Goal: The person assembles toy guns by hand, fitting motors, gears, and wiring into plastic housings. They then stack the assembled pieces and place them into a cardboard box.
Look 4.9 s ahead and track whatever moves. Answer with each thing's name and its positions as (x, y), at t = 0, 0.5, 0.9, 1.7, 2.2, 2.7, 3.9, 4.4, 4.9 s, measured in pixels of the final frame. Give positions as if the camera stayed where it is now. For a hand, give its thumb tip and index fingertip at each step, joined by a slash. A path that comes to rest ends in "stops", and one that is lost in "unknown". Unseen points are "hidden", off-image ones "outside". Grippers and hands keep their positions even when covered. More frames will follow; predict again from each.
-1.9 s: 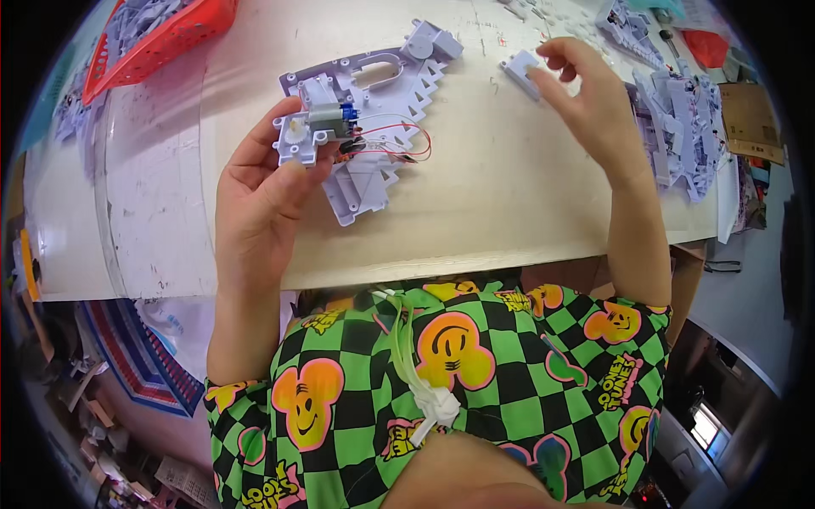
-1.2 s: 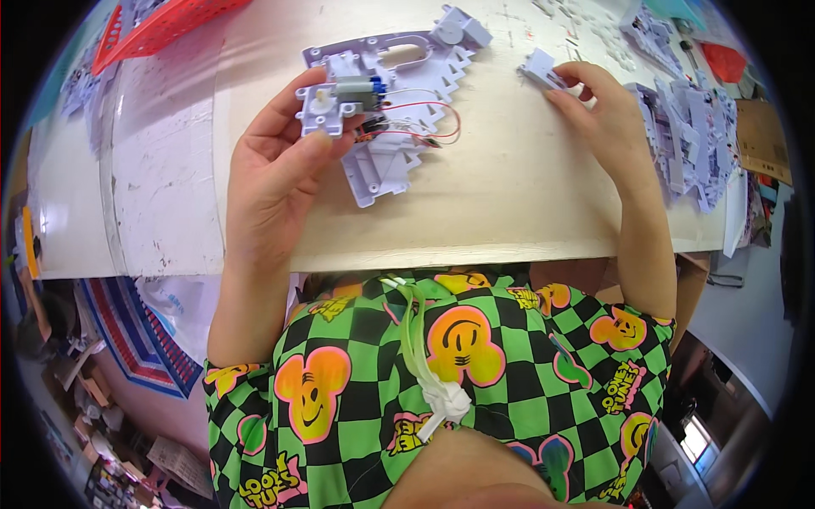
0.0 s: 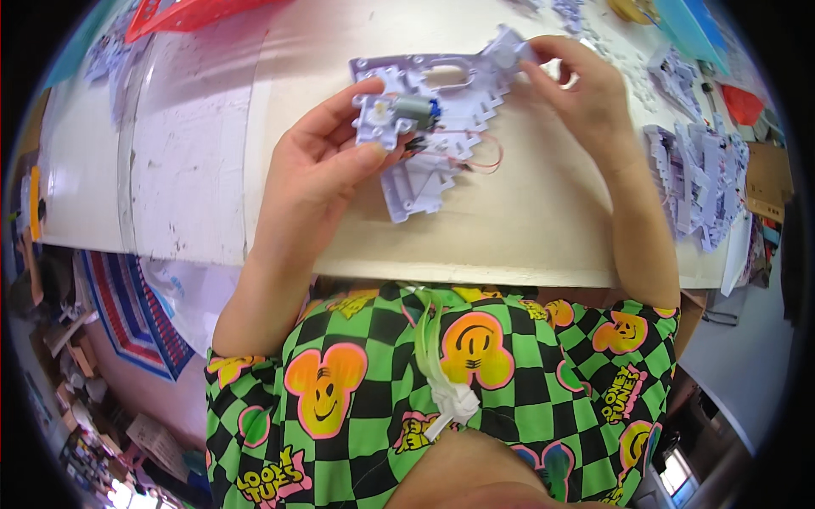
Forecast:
gearbox half with motor and wires: (392, 117) (391, 110) (413, 110) (433, 140) (425, 122) (421, 121) (439, 138) (446, 137) (449, 130)
lavender gearbox cover with round disc: (507, 51) (498, 65) (525, 62) (533, 94) (536, 110) (536, 104) (453, 137) (456, 133) (456, 146)
left hand: (381, 146)/(377, 84) (388, 144)/(380, 77) (409, 153)/(399, 77) (430, 187)/(425, 95) (419, 164)/(414, 90) (415, 162)/(406, 86) (430, 179)/(444, 98) (405, 174)/(439, 95) (438, 166)/(445, 113)
right hand: (528, 69)/(532, 48) (538, 93)/(526, 45) (557, 89)/(549, 47) (486, 139)/(478, 123) (571, 117)/(580, 91) (556, 120)/(562, 96) (500, 145)/(490, 106) (504, 141)/(495, 102) (495, 161)/(488, 112)

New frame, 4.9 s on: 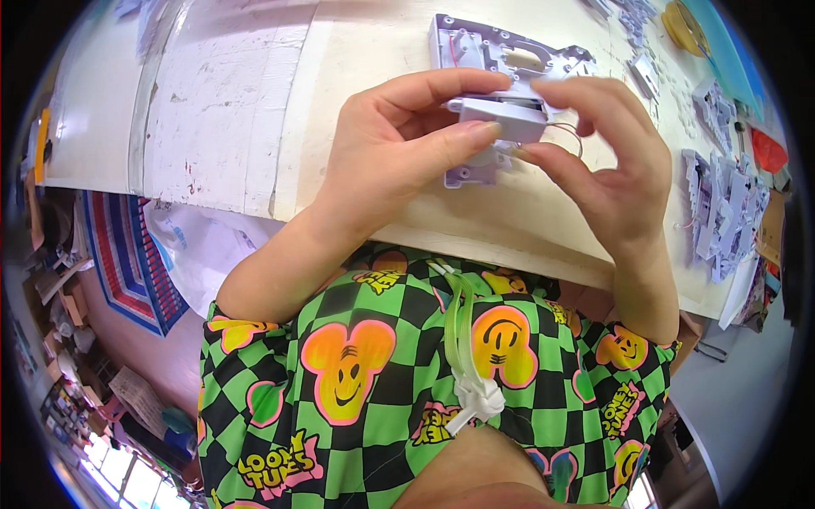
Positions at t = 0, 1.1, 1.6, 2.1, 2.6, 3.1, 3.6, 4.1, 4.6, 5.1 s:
gearbox half with motor and wires: (499, 104) (507, 103) (512, 104) (509, 107) (507, 113) (496, 124) (495, 114) (482, 142) (511, 121) (496, 145)
lavender gearbox cover with round disc: (502, 122) (507, 127) (515, 133) (511, 139) (512, 136) (496, 145) (484, 143) (469, 117) (503, 91) (485, 118)
left hand: (485, 137)/(496, 87) (492, 143)/(492, 84) (403, 35)/(492, 76) (417, 39)/(500, 90) (423, 52)/(501, 95) (491, 158)/(500, 99) (476, 138)/(491, 91) (443, 80)/(474, 93) (479, 144)/(475, 46) (471, 165)/(480, 81)
right hand: (539, 144)/(544, 93) (545, 147)/(558, 100) (555, 151)/(575, 99) (549, 151)/(566, 103) (548, 145)/(563, 101) (535, 169)/(544, 112) (530, 143)/(517, 127) (531, 140)/(508, 96) (541, 152)/(538, 95) (531, 168)/(520, 114)

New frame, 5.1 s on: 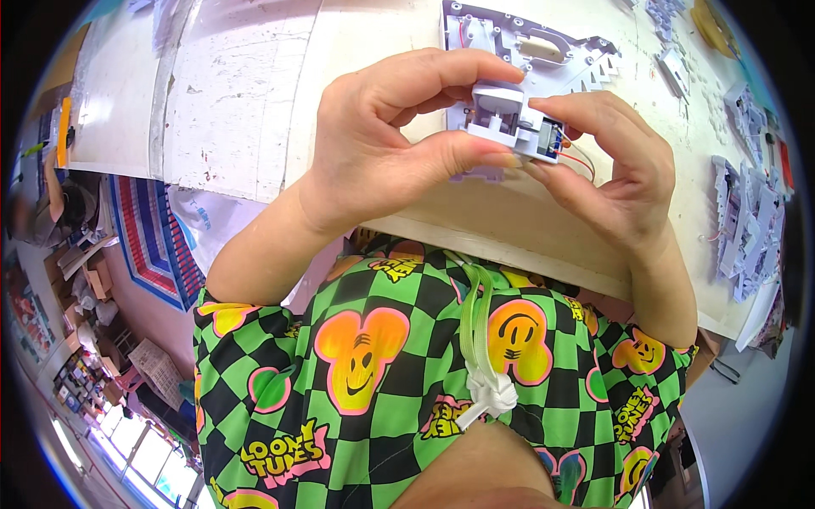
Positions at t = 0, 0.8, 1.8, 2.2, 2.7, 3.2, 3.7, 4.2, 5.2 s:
gearbox half with motor and wires: (517, 132) (539, 101) (540, 91) (531, 123) (546, 97) (535, 112) (542, 125) (542, 131) (530, 111)
lavender gearbox cover with round disc: (507, 104) (544, 72) (543, 65) (525, 95) (551, 67) (555, 95) (561, 114) (561, 121) (513, 83)
left hand: (490, 152)/(500, 66) (510, 122)/(496, 57) (502, 96)/(502, 50) (486, 136)/(505, 55) (510, 118)/(474, 13) (512, 110)/(522, 63) (525, 126)/(533, 80) (522, 126)/(526, 82) (501, 126)/(505, 50)
right hand: (554, 158)/(543, 101) (549, 134)/(575, 85) (559, 129)/(577, 80) (563, 148)/(570, 100) (549, 136)/(579, 95) (567, 139)/(572, 53) (561, 147)/(557, 85) (559, 152)/(556, 92) (560, 139)/(570, 82)

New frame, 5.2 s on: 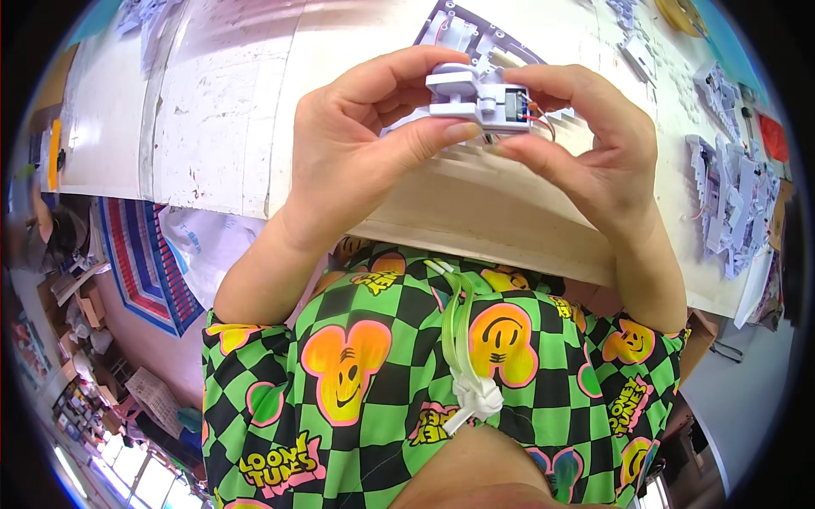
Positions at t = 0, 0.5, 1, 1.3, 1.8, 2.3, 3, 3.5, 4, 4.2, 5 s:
gearbox half with motor and wires: (484, 108) (470, 99) (477, 104) (476, 121) (481, 105) (476, 86) (454, 60) hidden hidden hidden (456, 41)
lavender gearbox cover with round disc: (466, 84) (459, 78) (465, 82) (464, 102) (476, 113) (459, 107) (451, 76) hidden hidden hidden (454, 69)
crumpled white tissue: hidden hidden hidden hidden hidden outside outside (430, 44) (422, 18) (425, 38) (539, 13)
left hand: (457, 126)/(456, 54) (440, 120)/(442, 52) (447, 126)/(457, 53) (453, 139)/(460, 85) (430, 133)/(466, 135) (452, 81)/(482, 70) (421, 52)/(466, 44) (453, 85)/(473, 38) (388, 12)/(439, 2) (396, 20)/(444, 14) (438, 59)/(459, 15)
right hand: (517, 132)/(520, 76) (503, 131)/(507, 75) (505, 132)/(517, 88) (504, 143)/(516, 101) (518, 115)/(496, 125) (496, 124)/(489, 101) outside (505, 69)/(465, 53) (482, 36)/(433, 2) (491, 73)/(429, 41) (559, 74)/(563, 15)

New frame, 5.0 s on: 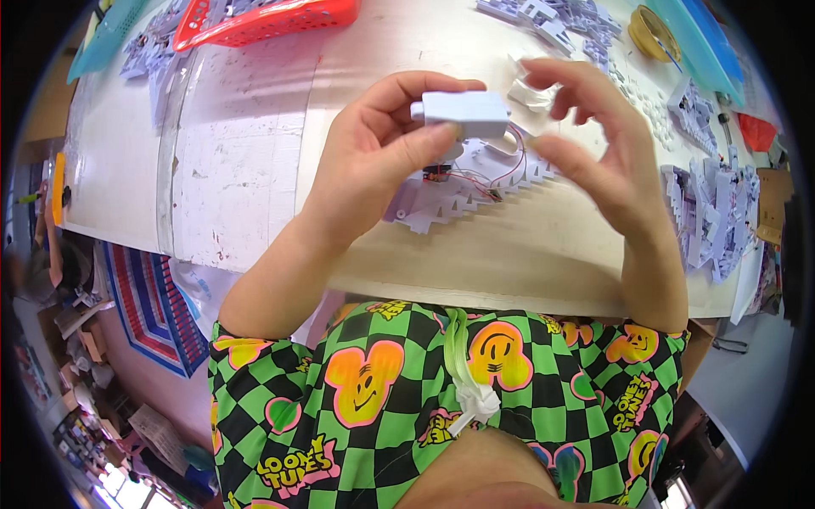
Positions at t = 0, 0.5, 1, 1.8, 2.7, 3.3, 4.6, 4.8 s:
gearbox half with motor and wires: (461, 108) (463, 117) (490, 115) (510, 78) (482, 97) hidden hidden hidden
lavender gearbox cover with round disc: (461, 132) (457, 141) (487, 98) (500, 81) (471, 93) hidden hidden hidden
lavender toothed toy gun housing: (469, 173) (469, 173) (469, 173) (469, 173) (451, 130) (112, 145) (109, 99) (109, 99)
left hand: (449, 127)/(461, 82) (445, 139)/(460, 100) (448, 127)/(468, 68) (378, 129)/(375, 107) (407, 132)/(408, 98) (106, 179)/(115, 179) (265, 96)/(265, 57) (234, 102)/(240, 68)
right hand: (544, 126)/(545, 72) (494, 144)/(499, 124) (528, 89)/(511, 117) (556, 82)/(536, 80) (559, 88)/(557, 69) (557, 100)/(554, 88) unknown

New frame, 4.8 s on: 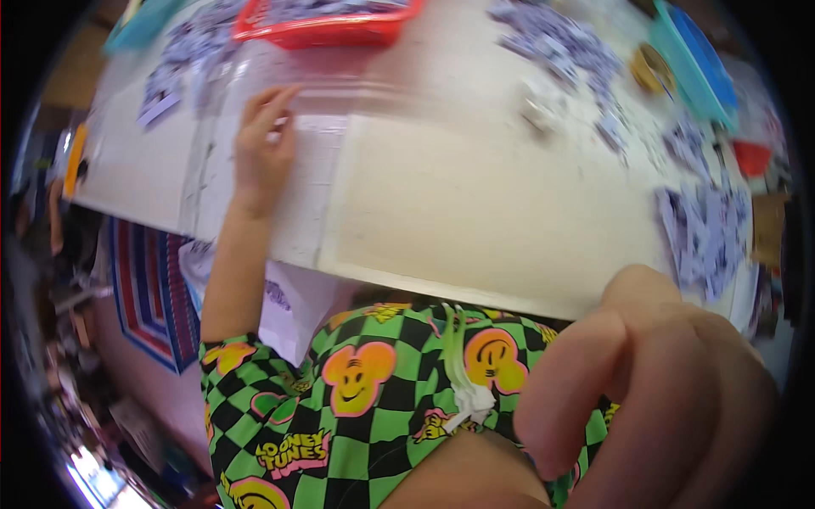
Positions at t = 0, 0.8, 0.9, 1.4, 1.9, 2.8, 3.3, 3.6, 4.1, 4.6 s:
lavender toothed toy gun housing: hidden (719, 233) (719, 233) (726, 235) (744, 213) (153, 58) outside (170, 14) stops
lavender toothed toy gun housing: hidden (745, 236) (745, 236) (751, 235) (775, 246) (635, 148) (558, 134) (437, 96) (279, 65) (224, 34)
left hand: (290, 116)/(301, 85) (653, 156)/(679, 134) (698, 177)/(701, 145) (727, 193)/(716, 189) (735, 170)/(726, 171) (145, 76)/(153, 73) (215, 13)/(217, 17) (202, 16)/(200, 28) (234, 102)/(255, 82) (188, 65)/(197, 56)
right hand: (672, 351)/(657, 390) (736, 293)/(735, 283) (738, 280)/(729, 274) (747, 254)/(735, 248) (764, 271)/(759, 256) (691, 220)/(667, 217) (628, 209)/(594, 190) (535, 152)/(501, 147) (305, 89)/(312, 109) (463, 213)/(449, 198)

